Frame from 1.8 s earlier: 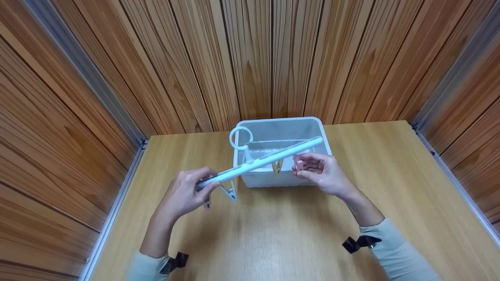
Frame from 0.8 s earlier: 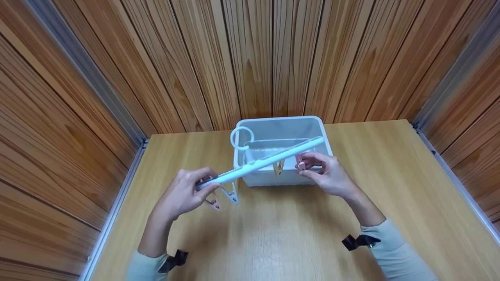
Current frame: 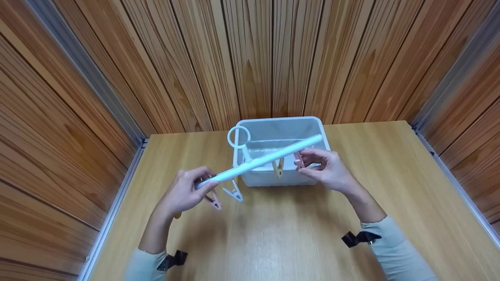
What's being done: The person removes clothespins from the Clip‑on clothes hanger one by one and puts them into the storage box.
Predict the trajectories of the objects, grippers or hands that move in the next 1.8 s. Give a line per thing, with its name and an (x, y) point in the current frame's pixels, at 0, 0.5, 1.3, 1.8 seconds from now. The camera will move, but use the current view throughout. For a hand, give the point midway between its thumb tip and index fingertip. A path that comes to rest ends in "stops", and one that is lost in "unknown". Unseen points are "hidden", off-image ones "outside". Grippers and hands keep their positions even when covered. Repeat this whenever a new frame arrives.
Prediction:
light blue clip-on clothes hanger: (255, 163) (254, 162) (248, 157) (243, 153)
pink clothespin: (298, 161) (300, 160) (303, 155) (307, 147)
beige clothespin: (278, 168) (278, 166) (275, 158) (270, 151)
right hand: (300, 165) (303, 162) (306, 159) (307, 149)

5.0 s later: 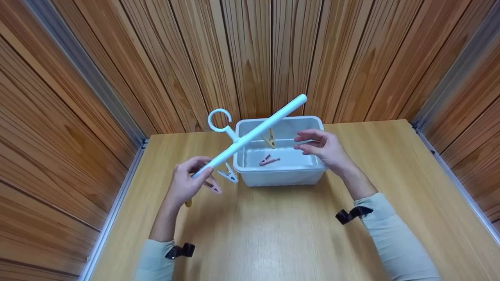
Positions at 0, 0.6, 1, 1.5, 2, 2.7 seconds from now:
light blue clip-on clothes hanger: (243, 141) (253, 141) (260, 143) (269, 146) stops
beige clothespin: (270, 139) (281, 141) (287, 144) (297, 150) (297, 150) (293, 156)
yellow clothespin: (188, 203) (194, 199) (198, 198) (204, 197) stops
left hand: (217, 166) (226, 164) (231, 164) (238, 165) stops
right hand: (302, 141) (304, 143) (306, 145) (309, 149) (309, 150) (304, 154)

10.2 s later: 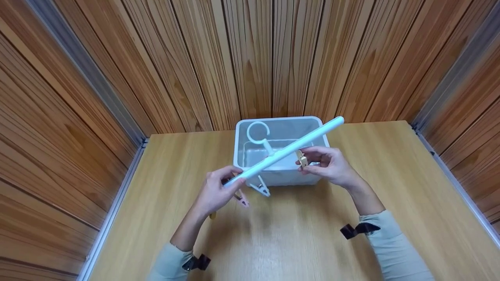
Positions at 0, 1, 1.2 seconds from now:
light blue clip-on clothes hanger: (277, 157) (265, 144) (262, 143)
beige clothespin: (302, 160) (305, 152) (304, 147)
left hand: (249, 177) (240, 171) (237, 171)
right hand: (305, 162) (308, 153) (307, 149)

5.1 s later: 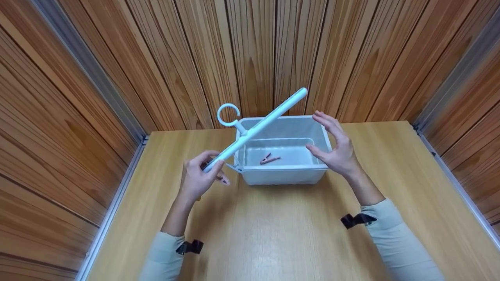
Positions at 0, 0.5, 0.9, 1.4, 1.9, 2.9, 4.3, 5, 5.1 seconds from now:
light blue clip-on clothes hanger: (249, 135) (254, 143) (260, 158) (267, 167) (272, 174) (277, 179) (284, 171) (293, 167) (294, 166)
yellow clothespin: (198, 198) hidden hidden hidden hidden hidden (209, 171) (211, 161) (213, 160)
left hand: (226, 158) (226, 163) (232, 170) (237, 175) (241, 178) (246, 181) (236, 165) (223, 157) (220, 157)
right hand: (314, 133) (323, 135) (322, 143) (317, 154) (313, 165) (312, 180) (322, 176) (331, 174) (331, 174)

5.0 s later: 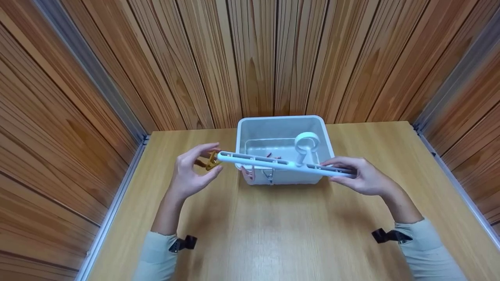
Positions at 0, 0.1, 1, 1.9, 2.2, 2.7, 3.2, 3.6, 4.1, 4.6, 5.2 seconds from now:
light blue clip-on clothes hanger: (294, 166) (294, 166) (297, 163) (298, 161) (298, 160) (299, 157) (299, 156) (298, 157) (297, 158) (298, 158) (299, 162)
yellow clothespin: (212, 160) (213, 160) (215, 157) (231, 163) (229, 162) (228, 156) (229, 157) (229, 159) (229, 161) stops
left hand: (224, 156) (220, 157) (219, 159) (225, 161) (228, 159) (230, 154) (233, 153) (233, 154) (235, 159) (234, 158) (235, 166)

